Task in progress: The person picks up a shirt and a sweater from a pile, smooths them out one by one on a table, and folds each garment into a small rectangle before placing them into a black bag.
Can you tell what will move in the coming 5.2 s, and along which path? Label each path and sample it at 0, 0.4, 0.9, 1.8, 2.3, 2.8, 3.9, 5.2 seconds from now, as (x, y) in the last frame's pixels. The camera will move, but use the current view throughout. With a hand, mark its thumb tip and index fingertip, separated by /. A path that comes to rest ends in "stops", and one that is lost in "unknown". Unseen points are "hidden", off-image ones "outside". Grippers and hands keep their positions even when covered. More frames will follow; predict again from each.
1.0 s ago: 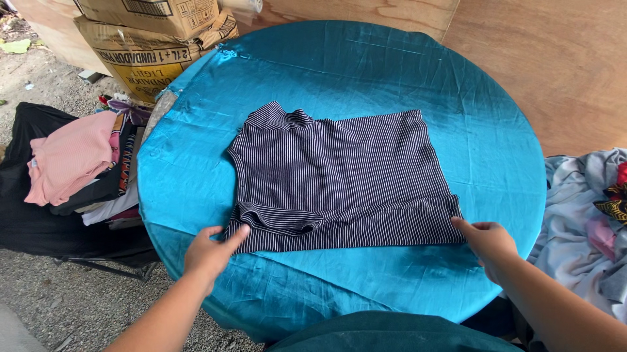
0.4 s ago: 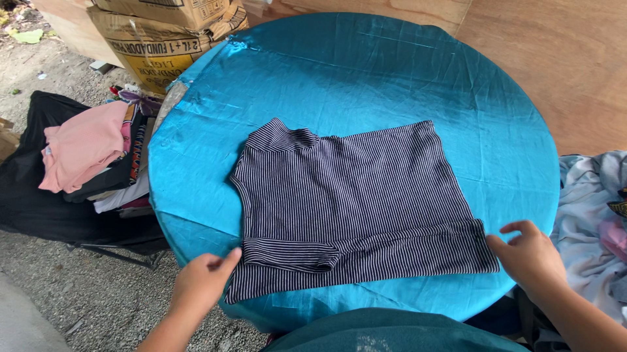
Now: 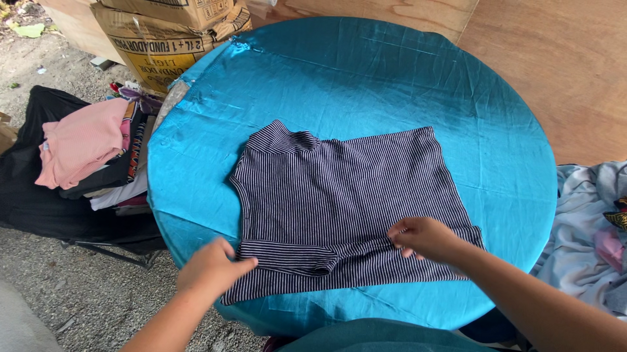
navy and white striped shirt: (348, 215) (348, 215) (346, 198) (355, 225) (365, 226) (364, 224) (351, 225) (294, 221)
left hand: (255, 260)/(227, 257) (252, 141)/(235, 132) (265, 129)/(259, 129) (246, 199)/(233, 209) (333, 253)/(325, 213) (275, 230)/(269, 218) (299, 248)/(292, 212) (244, 201)/(257, 212)
right hand: (394, 237)/(390, 239) (434, 146)/(435, 147) (414, 138)/(413, 118) (442, 180)/(456, 182) (450, 196)/(471, 208) (328, 218)/(334, 210) (452, 202)/(478, 194) (261, 210)/(264, 201)

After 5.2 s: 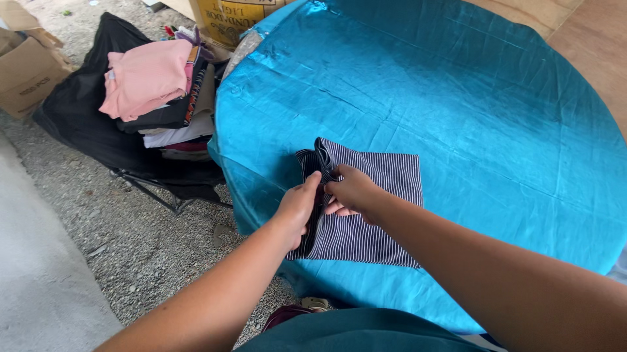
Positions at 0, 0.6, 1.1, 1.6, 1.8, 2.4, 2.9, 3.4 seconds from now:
navy and white striped shirt: (361, 205) (355, 217) (360, 160) (333, 200) (336, 190) (255, 78) outside (125, 61)
left hand: (314, 175)/(320, 189) (304, 215)/(298, 177) (285, 126)/(330, 140) (306, 216)/(313, 223) (312, 208)/(322, 220) (226, 110)/(229, 120) (90, 13)/(97, 20) (233, 179)/(239, 182)
right hand: (329, 188)/(328, 178) (400, 213)/(417, 212) (371, 165)/(357, 134) (355, 266)/(346, 279) (358, 217)/(344, 223) (247, 78)/(252, 66) outside (253, 168)/(250, 169)

